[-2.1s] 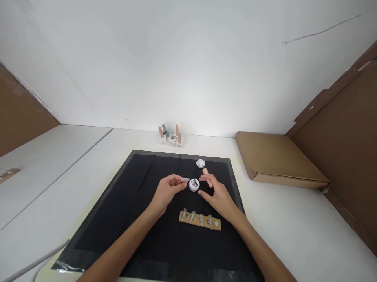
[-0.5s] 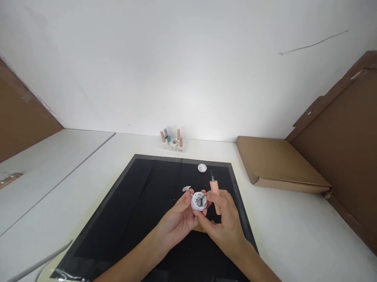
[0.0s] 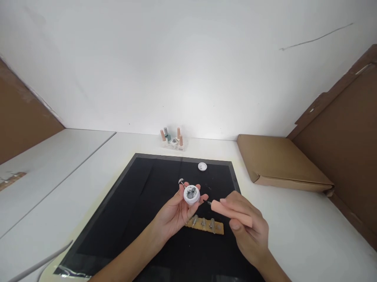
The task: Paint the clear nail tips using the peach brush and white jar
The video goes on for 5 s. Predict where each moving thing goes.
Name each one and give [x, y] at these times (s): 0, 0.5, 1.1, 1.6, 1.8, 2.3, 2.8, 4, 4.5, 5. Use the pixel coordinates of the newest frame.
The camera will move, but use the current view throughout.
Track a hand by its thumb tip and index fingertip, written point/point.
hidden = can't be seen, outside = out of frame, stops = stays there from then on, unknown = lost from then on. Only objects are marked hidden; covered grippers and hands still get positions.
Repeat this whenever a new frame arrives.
small white gel jar: [191, 195] [198, 196] [198, 197] [200, 199] [201, 200] [205, 205] [203, 202] [201, 201] [204, 203] [209, 196]
peach-handled brush: [230, 213] [220, 211] [216, 207] [218, 202] [219, 201] [221, 200] [225, 197] [218, 217] [216, 219] [221, 213]
clear nail tip on stand: [181, 182] [187, 183] [188, 184] [189, 186] [190, 186] [193, 190] [193, 188] stops
left hand: [184, 186]/[189, 184] [192, 185]/[194, 188] [194, 186]/[194, 189] [195, 187]/[196, 191] [197, 188]/[197, 191] [198, 194]/[200, 196] [197, 192]/[198, 193] [197, 189]/[199, 192] [200, 190]/[200, 194] [199, 189]/[197, 190]
right hand: [232, 220]/[220, 201] [217, 215]/[209, 202] [213, 209]/[204, 198] [217, 205]/[207, 203] [218, 203]/[209, 204] [223, 197]/[215, 204] [229, 190]/[219, 197] [206, 200]/[209, 213] [203, 205]/[212, 216] [208, 195]/[213, 208]

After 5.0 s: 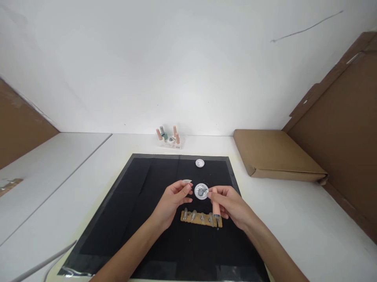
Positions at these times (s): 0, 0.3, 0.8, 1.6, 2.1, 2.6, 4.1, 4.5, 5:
small white gel jar: [201, 191] [209, 189] stops
peach-handled brush: [216, 207] [221, 200] [228, 198] [227, 203] [221, 204] [226, 205] [222, 201] [221, 196] [218, 207]
clear nail tip on stand: [187, 182] [184, 181] [189, 187] [195, 205] [197, 199] [194, 197] [199, 197] stops
left hand: [194, 185]/[193, 186] [192, 184]/[189, 185] [196, 191]/[193, 191] [200, 206]/[201, 210] [198, 202]/[199, 204] [196, 201]/[196, 201] [202, 199]/[201, 202] [201, 198]/[198, 205] [199, 195]/[196, 205]
right hand: [202, 190]/[209, 202] [210, 187]/[208, 187] [219, 182]/[217, 183] [229, 207]/[224, 199] [223, 206]/[218, 203] [226, 207]/[221, 204] [222, 203]/[214, 199] [220, 198]/[213, 192] [220, 209]/[209, 206]

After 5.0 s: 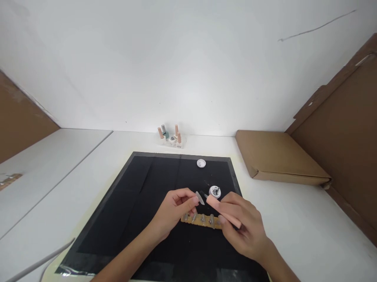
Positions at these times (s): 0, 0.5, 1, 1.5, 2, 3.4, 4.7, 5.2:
peach-handled brush: [223, 211] [212, 212] [213, 214] [212, 212] [213, 210] [217, 213] [224, 213] [230, 217]
right hand: [224, 213]/[213, 210] [216, 216]/[206, 220] [216, 212]/[204, 209] [217, 212]/[204, 214] [220, 212]/[206, 214] [220, 213]/[209, 210] [225, 212]/[216, 214] [229, 214]/[222, 221]

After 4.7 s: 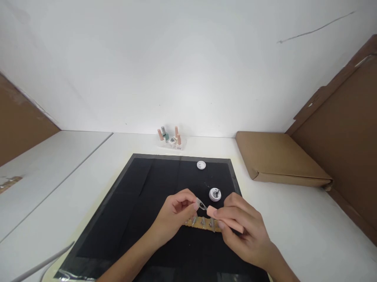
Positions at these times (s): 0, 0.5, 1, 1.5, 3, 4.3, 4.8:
peach-handled brush: [224, 219] [230, 223] [233, 219] [233, 211] [233, 213] [232, 218] [226, 218]
clear nail tip on stand: [201, 204] [201, 205] [200, 204] [206, 224] [207, 229] [208, 226] [209, 226]
left hand: [203, 204]/[200, 213] [202, 204]/[200, 212] [203, 204]/[200, 213] [210, 219]/[204, 230] [209, 222]/[202, 233] [208, 223]/[205, 231] [206, 221]/[207, 229]
right hand: [225, 217]/[216, 219] [230, 219]/[222, 227] [230, 216]/[223, 221] [233, 198]/[230, 211] [231, 203]/[228, 215] [227, 212]/[227, 222] [220, 213]/[223, 223]

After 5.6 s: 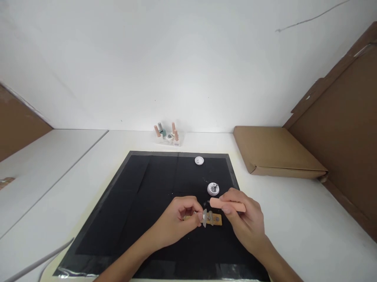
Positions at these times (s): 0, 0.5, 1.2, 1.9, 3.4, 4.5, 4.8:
peach-handled brush: [226, 205] [227, 209] [226, 185] [225, 187] [227, 199] [233, 203] [228, 204]
clear nail tip on stand: [204, 218] [203, 220] [197, 202] [195, 198] [197, 199] [200, 204] [201, 206]
left hand: [206, 215]/[201, 224] [210, 215]/[201, 226] [202, 202]/[200, 206] [200, 196]/[199, 202] [203, 204]/[201, 205] [206, 209]/[201, 212] [205, 211]/[202, 214]
right hand: [223, 204]/[221, 208] [225, 207]/[221, 210] [221, 179]/[222, 187] [219, 183]/[216, 188] [220, 196]/[218, 198] [223, 201]/[221, 206] [220, 202]/[216, 206]

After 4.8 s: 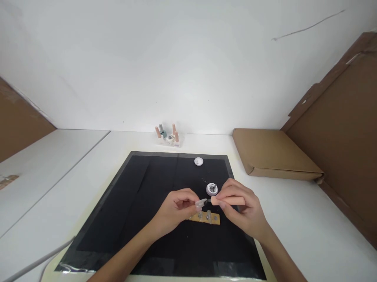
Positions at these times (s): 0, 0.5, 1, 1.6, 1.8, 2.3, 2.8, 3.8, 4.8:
peach-handled brush: [226, 201] [226, 201] [229, 199] [228, 207] [235, 201] [231, 206] [229, 206] [234, 207] [229, 206]
right hand: [219, 199]/[214, 202] [220, 199]/[214, 200] [223, 196]/[219, 199] [221, 202]/[219, 205] [225, 200]/[221, 204] [223, 202]/[219, 207] [224, 203]/[219, 206] [225, 203]/[223, 210] [221, 202]/[218, 209]

